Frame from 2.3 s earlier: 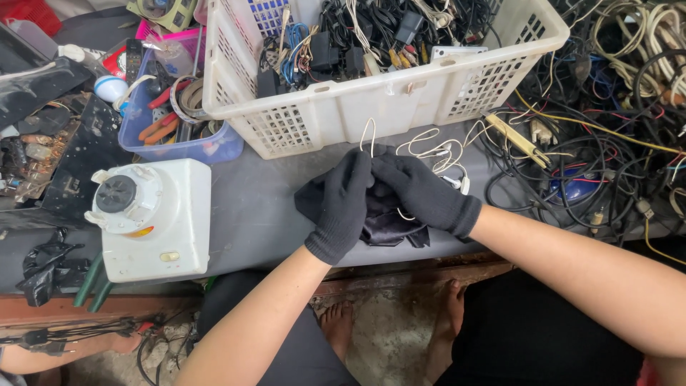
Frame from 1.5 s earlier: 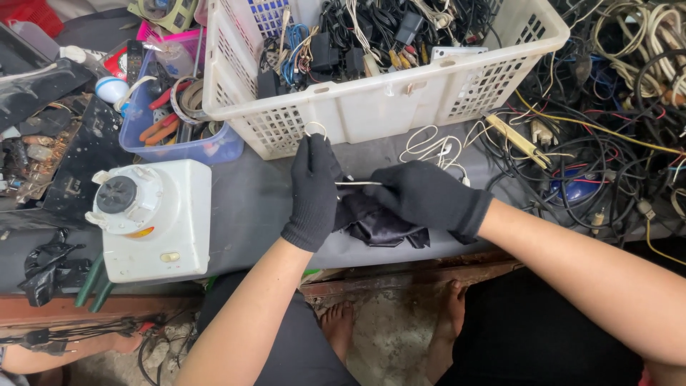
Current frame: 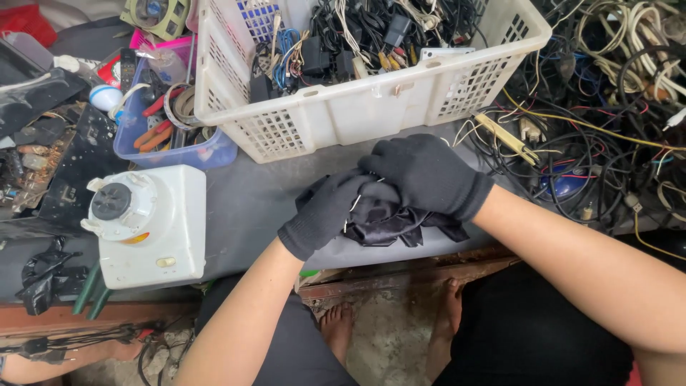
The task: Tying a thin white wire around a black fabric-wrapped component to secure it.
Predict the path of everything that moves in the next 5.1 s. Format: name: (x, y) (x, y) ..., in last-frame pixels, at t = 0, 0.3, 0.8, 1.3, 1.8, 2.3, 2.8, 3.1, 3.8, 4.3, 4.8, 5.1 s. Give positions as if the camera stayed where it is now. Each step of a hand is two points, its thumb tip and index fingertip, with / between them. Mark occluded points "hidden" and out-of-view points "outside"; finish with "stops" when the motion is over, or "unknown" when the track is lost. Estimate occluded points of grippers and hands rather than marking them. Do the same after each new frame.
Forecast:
white wired earphones: (370, 191) (369, 192) (390, 189) (380, 189) (390, 168) (382, 163) (382, 175) (384, 170) (355, 180) (341, 184) (360, 189) (368, 185)
left hand: (387, 178)/(383, 190) (389, 182)/(382, 201) (393, 193)/(387, 207) (391, 181)/(370, 200) (386, 173)/(385, 193) (377, 174)/(378, 180) (366, 164)/(368, 169) (365, 157)/(372, 168) (346, 142)/(361, 149) (313, 142)/(325, 157) (330, 147)/(335, 166) (362, 175)/(369, 178)
right hand: (362, 191)/(364, 167) (375, 183)/(384, 181) (384, 176)/(399, 185) (381, 169)/(394, 173) (395, 159)/(403, 162) (390, 152)/(393, 156) (380, 151)/(377, 161) (369, 151)/(365, 150) (362, 186)/(377, 187) (346, 204)/(365, 211) (371, 179)/(380, 173) (372, 173)/(378, 166)

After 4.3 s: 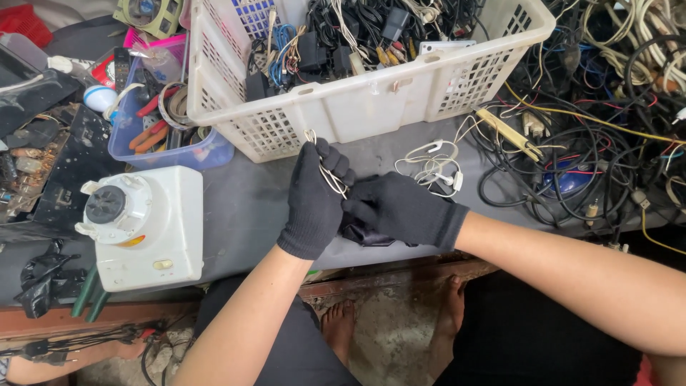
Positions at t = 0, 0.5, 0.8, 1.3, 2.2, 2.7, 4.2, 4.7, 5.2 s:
white wired earphones: (339, 183) (358, 189) (366, 184) (368, 193) (384, 179) (386, 176) (374, 183) (356, 170) (335, 175)
left hand: (310, 140)/(322, 156) (328, 146)/(332, 165) (360, 173)/(368, 176) (362, 166)/(369, 181) (373, 164)/(369, 181) (382, 180)/(372, 189) (363, 167)/(375, 168) (340, 140)/(351, 158) (311, 138)/(326, 153)
right hand: (344, 204)/(363, 211) (369, 178)/(378, 173) (370, 173)/(376, 165) (367, 168)/(371, 161) (381, 151)/(380, 151) (382, 145)/(390, 147) (366, 165)/(366, 154) (363, 160)/(354, 164) (352, 184)/(358, 202)

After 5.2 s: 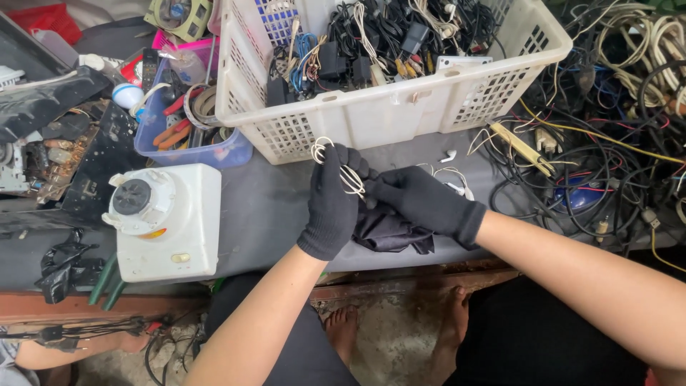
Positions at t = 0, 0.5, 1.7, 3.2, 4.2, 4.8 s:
white wired earphones: (352, 180) (348, 190) (376, 191) (388, 182) (382, 174) (381, 176)
left hand: (331, 144)/(345, 159) (322, 144)/(334, 155) (372, 161)/(387, 181) (391, 174)/(385, 200) (389, 176)/(383, 189) (392, 180)/(384, 186)
right hand: (368, 190)/(373, 207) (363, 204)/(379, 217) (381, 180)/(382, 163) (397, 168)/(398, 167) (390, 167)/(396, 170) (390, 164)/(392, 167)

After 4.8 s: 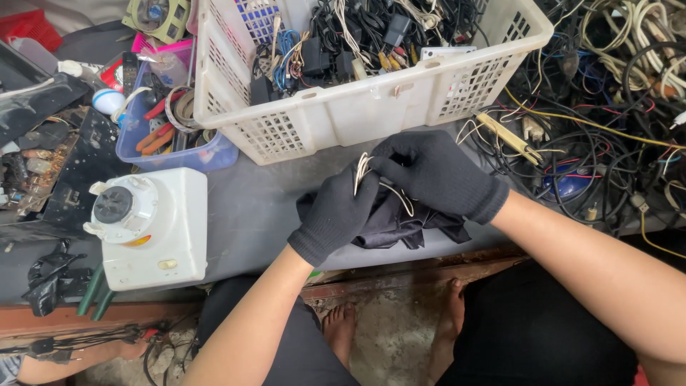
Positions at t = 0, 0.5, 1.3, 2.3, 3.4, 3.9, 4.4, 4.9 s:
white wired earphones: (363, 172) (340, 166) (332, 158) (381, 175) (354, 164) (339, 168) (323, 172) (363, 187)
left hand: (376, 175)/(368, 182) (335, 141)/(345, 155) (343, 150)/(353, 169) (378, 170)/(379, 196) (350, 149)/(347, 143) (335, 144)/(353, 154) (318, 137)/(317, 161) (375, 169)/(359, 192)
right hand: (370, 159)/(373, 162) (361, 164)/(366, 181) (346, 204)/(357, 205) (375, 154)/(388, 163) (358, 155)/(377, 182) (348, 184)/(369, 207) (360, 195)/(365, 197) (367, 175)/(378, 168)

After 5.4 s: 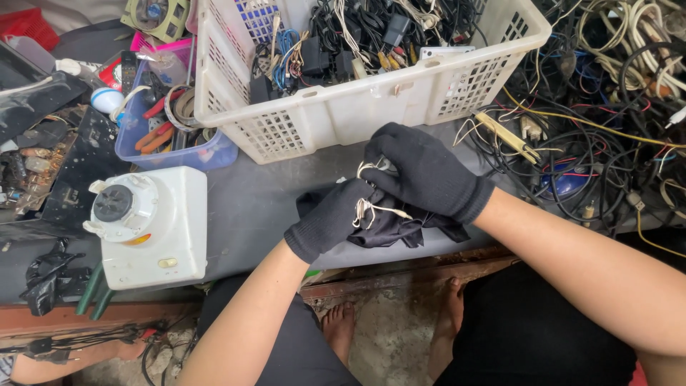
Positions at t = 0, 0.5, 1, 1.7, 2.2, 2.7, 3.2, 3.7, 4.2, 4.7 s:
white wired earphones: (366, 204) (374, 210) (383, 176) (383, 169) (366, 151) (365, 150) (370, 151) (366, 153) (362, 150) (353, 148)
left hand: (384, 179)/(383, 197) (389, 192)/(392, 210) (376, 197)/(380, 193) (370, 170)/(373, 183) (373, 169)/(377, 184) (371, 163)/(376, 181) (369, 162)/(372, 182) (369, 156)/(369, 178) (364, 153)/(359, 179) (347, 153)/(354, 170)
right hand: (362, 175)/(369, 160) (366, 181)/(381, 183) (377, 150)/(389, 162) (413, 142)/(419, 151) (390, 177)/(389, 172) (378, 177)/(364, 163) (384, 149)/(384, 153) (397, 147)/(383, 148) (383, 162)/(380, 157) (375, 171)/(360, 174)

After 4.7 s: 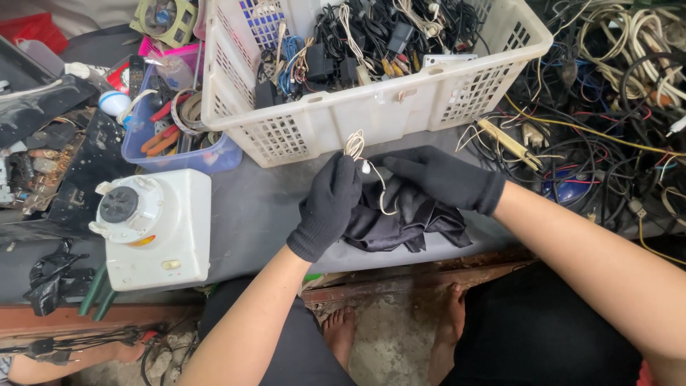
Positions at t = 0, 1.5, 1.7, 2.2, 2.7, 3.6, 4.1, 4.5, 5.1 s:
white wired earphones: (358, 153) (360, 159) (364, 159) (368, 164) (361, 166) (354, 170) stops
left hand: (352, 158)/(358, 176) (349, 154)/(355, 178) (357, 161)/(356, 186) (361, 167)/(357, 187) (365, 166)/(364, 183) (371, 180)/(365, 181) (366, 180)/(353, 185) (368, 178)/(352, 187) (358, 158)/(363, 168)
right hand: (380, 177)/(364, 179) (379, 178)/(368, 166) (383, 164)/(379, 165) (390, 161)/(392, 166) (394, 172)/(393, 163) (387, 163)/(377, 151) (372, 191)/(375, 181) (376, 182)/(375, 184) (392, 192)/(385, 202)

